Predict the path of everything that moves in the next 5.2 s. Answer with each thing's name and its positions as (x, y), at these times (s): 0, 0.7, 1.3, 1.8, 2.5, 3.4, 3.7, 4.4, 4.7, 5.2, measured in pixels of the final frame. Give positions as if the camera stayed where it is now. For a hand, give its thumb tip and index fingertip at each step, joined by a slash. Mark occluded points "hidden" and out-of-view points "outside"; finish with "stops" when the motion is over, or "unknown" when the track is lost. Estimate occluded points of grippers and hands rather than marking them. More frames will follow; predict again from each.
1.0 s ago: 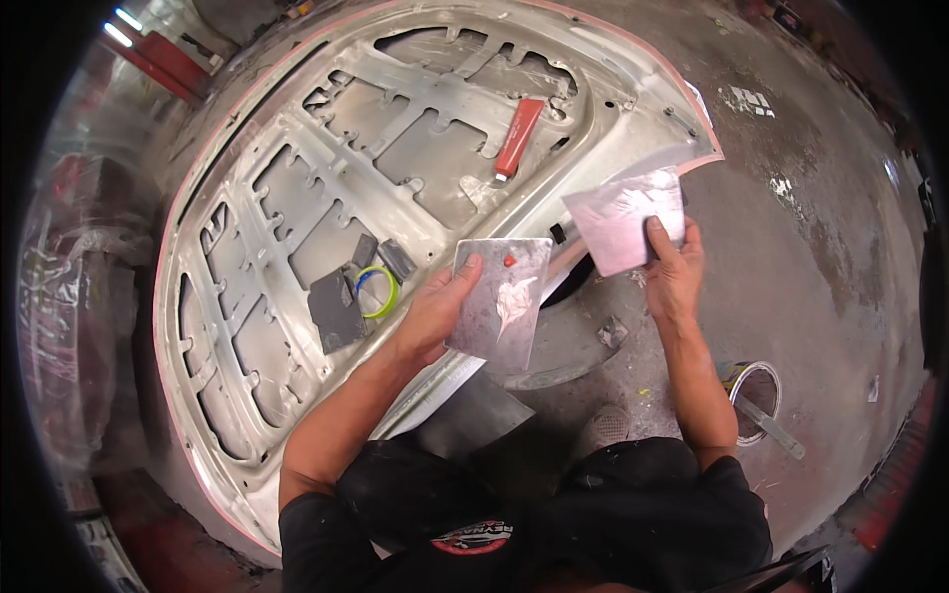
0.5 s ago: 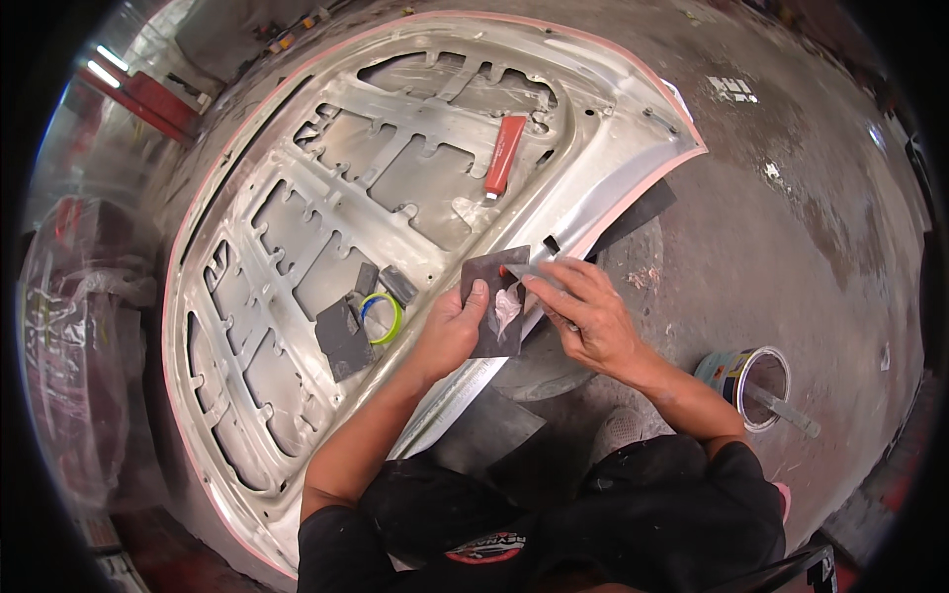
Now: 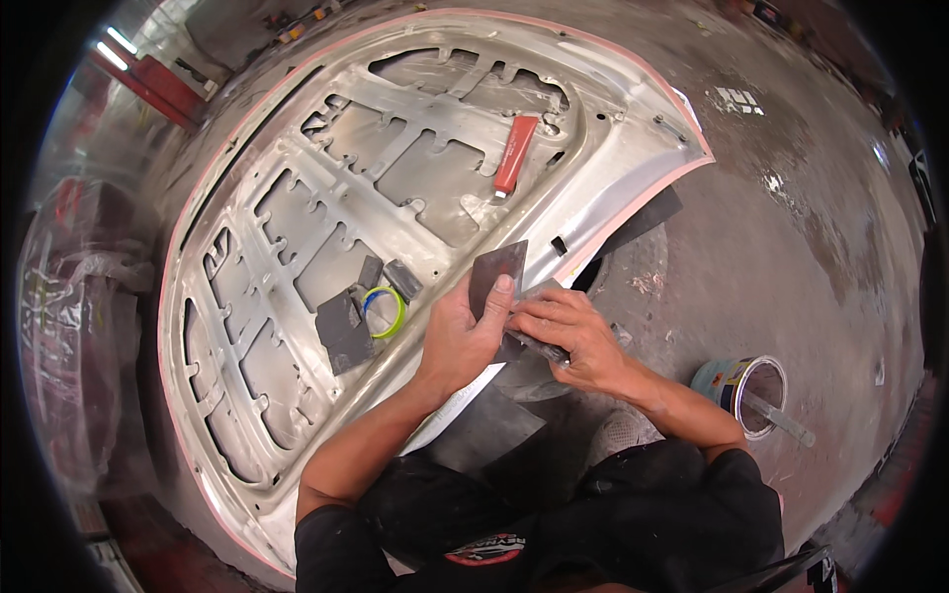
rectangular metal putty spreader: (497, 292) (501, 295) (496, 294) (493, 289) (437, 242) (510, 301) (503, 292) (485, 281) (480, 280) (511, 301)
rectangular metal putty spreader: (540, 320) (563, 310) (573, 316) (602, 304) (562, 332) (589, 318) (583, 326) (559, 337) (585, 341) (606, 333)
left hand: (496, 280)/(503, 274) (480, 276)/(484, 252) (491, 274)/(494, 251) (484, 270)/(489, 249) (437, 242)/(439, 228) (503, 275)/(513, 256) (491, 272)/(501, 260) (480, 269)/(474, 243) (466, 264)/(467, 249) (509, 282)/(509, 258)
right hand: (551, 352)/(515, 322) (570, 357)/(546, 309) (612, 341)/(548, 319) (619, 344)/(581, 301) (586, 362)/(547, 332) (624, 349)/(560, 322) (596, 374)/(554, 330) (593, 369)/(538, 338) (582, 407)/(568, 393) (637, 357)/(577, 333)

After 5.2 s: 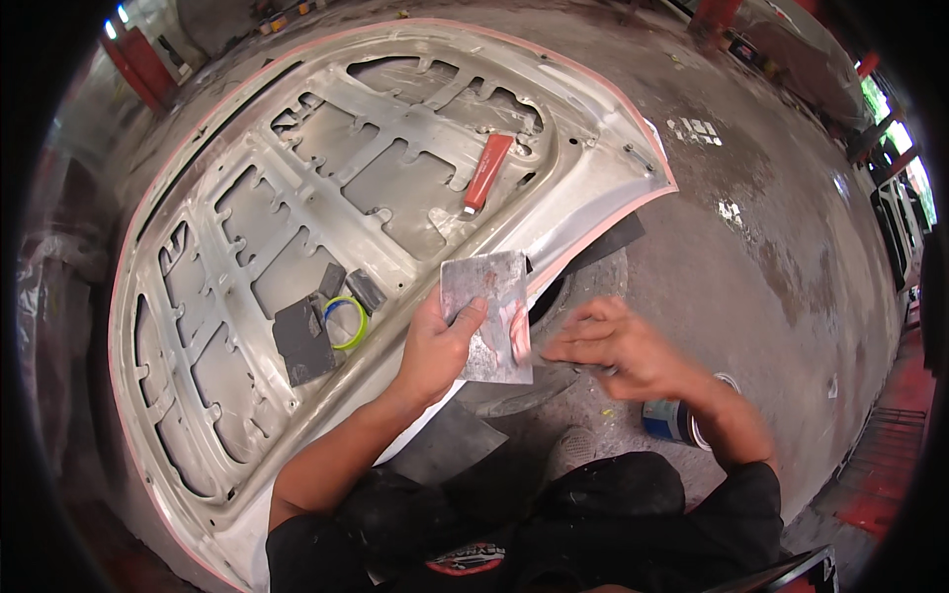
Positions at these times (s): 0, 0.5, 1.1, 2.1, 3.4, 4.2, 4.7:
rectangular metal putty spreader: (486, 316) (487, 314) (479, 295) (490, 312) (427, 266) (493, 315) (464, 301)
rectangular metal putty spreader: (578, 350) (555, 355) (529, 356) (591, 313) (541, 354) (564, 330) (573, 329)
left hand: (486, 297)/(485, 272) (479, 293)/(481, 277) (480, 290)/(474, 270) (486, 297)/(491, 275) (414, 261)/(409, 241) (485, 296)/(490, 273) (447, 280)/(453, 265)
right hand: (606, 373)/(551, 349) (569, 393)/(528, 362) (554, 399)/(508, 360) (607, 360)/(557, 314) (565, 387)/(528, 346) (596, 361)/(542, 328) (590, 375)/(554, 331)

